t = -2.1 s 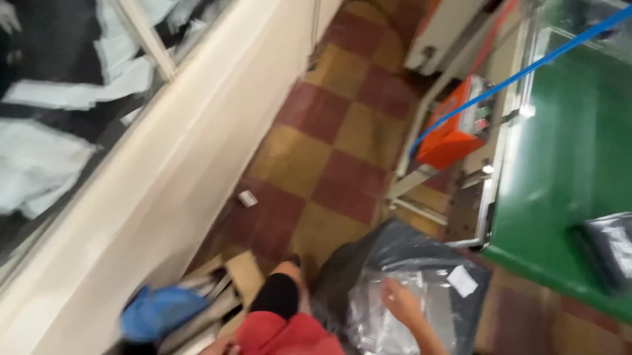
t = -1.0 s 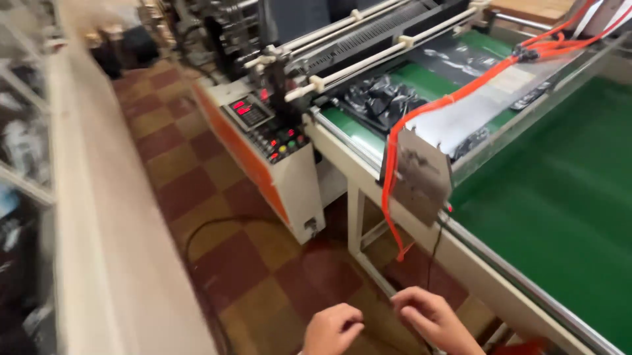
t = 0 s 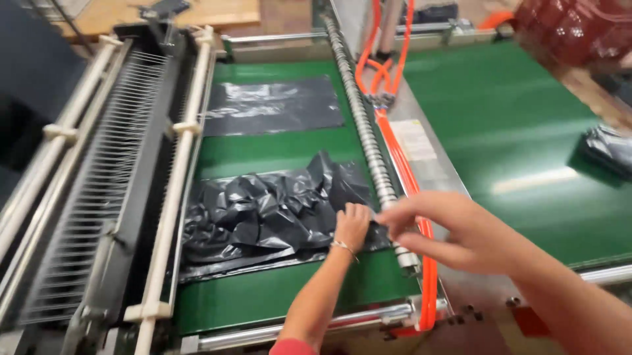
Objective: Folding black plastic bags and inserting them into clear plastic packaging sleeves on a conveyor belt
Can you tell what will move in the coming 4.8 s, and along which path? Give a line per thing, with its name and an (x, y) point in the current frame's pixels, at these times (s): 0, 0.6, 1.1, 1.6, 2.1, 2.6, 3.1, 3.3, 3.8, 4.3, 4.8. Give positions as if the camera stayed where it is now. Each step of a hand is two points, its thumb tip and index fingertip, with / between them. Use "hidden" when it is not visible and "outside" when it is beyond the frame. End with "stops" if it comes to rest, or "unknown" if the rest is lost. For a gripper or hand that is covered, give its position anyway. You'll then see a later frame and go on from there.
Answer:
crumpled black plastic bag: (276, 215) (253, 216) (247, 209) (249, 213) (257, 211) (256, 209) (263, 214) (255, 213) (259, 213) (271, 216) (280, 214)
left hand: (364, 220)/(364, 213) (284, 202)/(284, 200) (312, 224)/(310, 216) (342, 246)/(342, 236) (331, 251)/(319, 229) (314, 218)/(309, 216) (337, 248)/(329, 223) (314, 224)/(312, 219) (331, 252)/(330, 246) (296, 247)/(292, 246) (252, 212)/(245, 198)
right hand: (401, 239)/(380, 225) (305, 154)/(323, 177) (297, 164)/(309, 170) (328, 165)/(314, 151) (318, 171)/(316, 168) (318, 171)/(338, 173) (346, 178)/(344, 163) (310, 178)/(319, 182) (299, 169)/(300, 163) (366, 197)/(372, 188) (238, 212)/(238, 196)

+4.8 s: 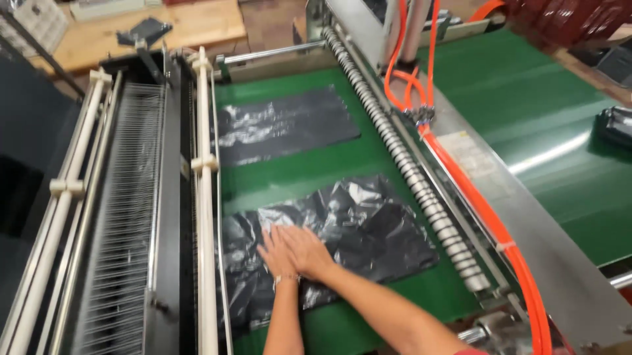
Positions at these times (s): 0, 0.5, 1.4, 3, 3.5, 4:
crumpled black plastic bag: (326, 242) (328, 245) (330, 240) (361, 236) stops
left hand: (290, 241)/(280, 227) (300, 239)/(278, 224) (264, 259)/(233, 256) outside/(558, 335) outside outside
right hand: (285, 248)/(281, 229) (346, 212)/(355, 198) (324, 243)/(329, 218) outside outside unknown

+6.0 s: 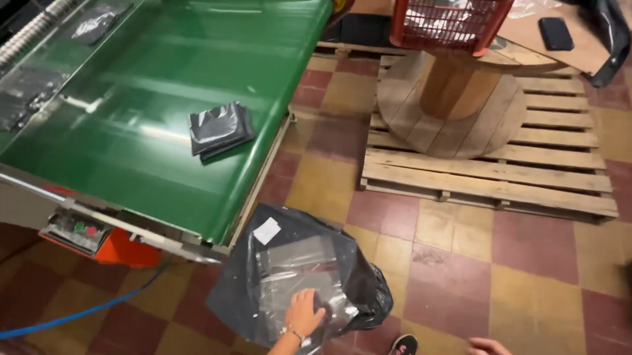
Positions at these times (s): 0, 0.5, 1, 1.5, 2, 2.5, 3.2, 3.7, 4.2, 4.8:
folded bundle of black bags: (221, 130) (221, 130) (221, 130) (221, 130) (221, 130) (223, 131) (227, 132) (226, 113) (279, 178) (296, 213)
left hand: (324, 309)/(315, 290) (317, 294)/(303, 287) (323, 183)/(319, 184) (260, 134)/(241, 143) (252, 135)/(244, 136) (239, 138)/(238, 147) (197, 110)/(192, 134) (200, 86)/(191, 92) (291, 248)/(293, 262) (296, 281)/(297, 277)

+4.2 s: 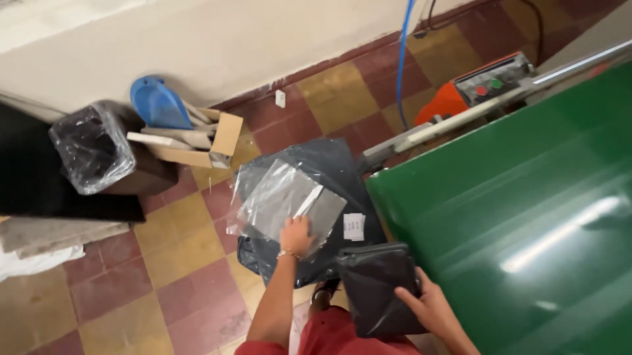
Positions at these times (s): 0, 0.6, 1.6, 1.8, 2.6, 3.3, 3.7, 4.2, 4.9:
folded bundle of black bags: (382, 290) (336, 269) (296, 214) (288, 208) (288, 224) (289, 223) (286, 224) (296, 221) outside
clear plastic sleeve: hidden hidden hidden hidden hidden hidden hidden (256, 209) outside
left hand: (319, 234)/(308, 225) (284, 214)/(287, 218) (269, 188)/(275, 192) (334, 213)/(332, 216) (281, 217)/(279, 191) (270, 210)/(264, 214) (246, 217)/(246, 219) (235, 215)/(234, 214) outside
right hand: (398, 289)/(400, 274) (344, 263)/(351, 244) (305, 216)/(318, 208) (309, 204)/(317, 202) (298, 216)/(312, 208) (298, 219)/(312, 211) (299, 220)/(315, 209) (305, 221)/(318, 211) unknown

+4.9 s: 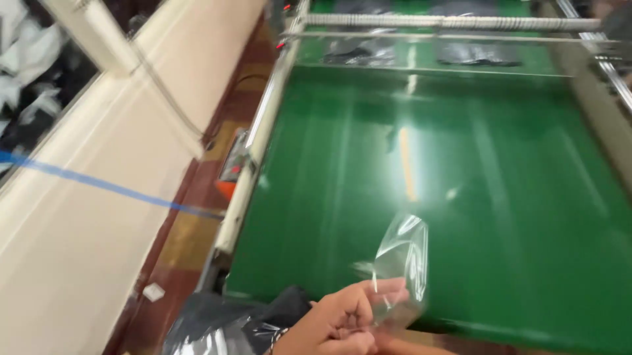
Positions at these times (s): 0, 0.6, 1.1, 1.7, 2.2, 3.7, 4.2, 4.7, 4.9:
folded bundle of black bags: outside (560, 348) (562, 350) (535, 320) (501, 294) hidden hidden (502, 305) (500, 329)
clear plastic sleeve: (400, 271) (452, 264) (448, 209) (429, 185) (441, 195) (350, 200) (281, 190) (431, 226) (451, 233)
left hand: (370, 335)/(357, 330) (407, 211)/(405, 211) (406, 200)/(423, 202) (442, 230)/(432, 222) (447, 223)/(441, 228) (307, 191)/(309, 197) (260, 188)/(268, 187) (433, 251)/(432, 254) (445, 265)/(444, 263)

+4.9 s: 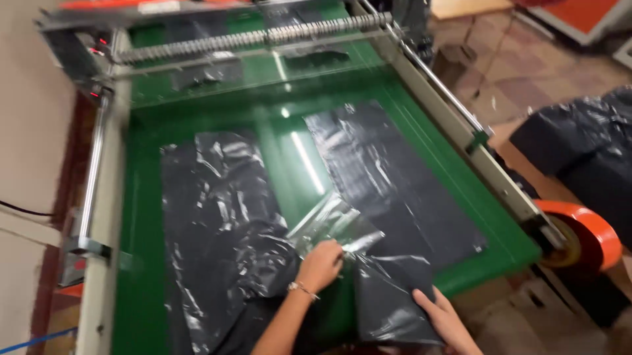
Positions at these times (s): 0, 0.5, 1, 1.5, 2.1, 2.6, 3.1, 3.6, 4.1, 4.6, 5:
folded bundle of black bags: (395, 299) (387, 282) (373, 278) (386, 280) (369, 275) (358, 275) (342, 240) (330, 230) (328, 242) (330, 225) (331, 220)
clear plastic sleeve: (334, 229) (340, 224) (336, 219) (338, 222) (342, 222) (342, 220) (328, 222) (314, 229) (301, 241) (326, 228) (331, 222)
left hand: (339, 260)/(338, 259) (339, 242)/(336, 248) (358, 248)/(353, 242) (340, 261)/(341, 249) (364, 249)/(362, 238) (370, 236)/(372, 232) (321, 255)/(322, 254) (329, 257)/(327, 253) (352, 236)/(334, 214) (389, 247)/(386, 241) (343, 264)/(352, 279)
right hand: (416, 291)/(410, 282) (405, 277)/(403, 263) (390, 271)/(388, 256) (404, 273)/(399, 260) (384, 270)/(385, 254) (365, 262)/(367, 241) (369, 243)/(363, 232) (351, 224)/(345, 223) (353, 233)/(346, 232) (364, 228)/(359, 228) (357, 222)/(351, 217)

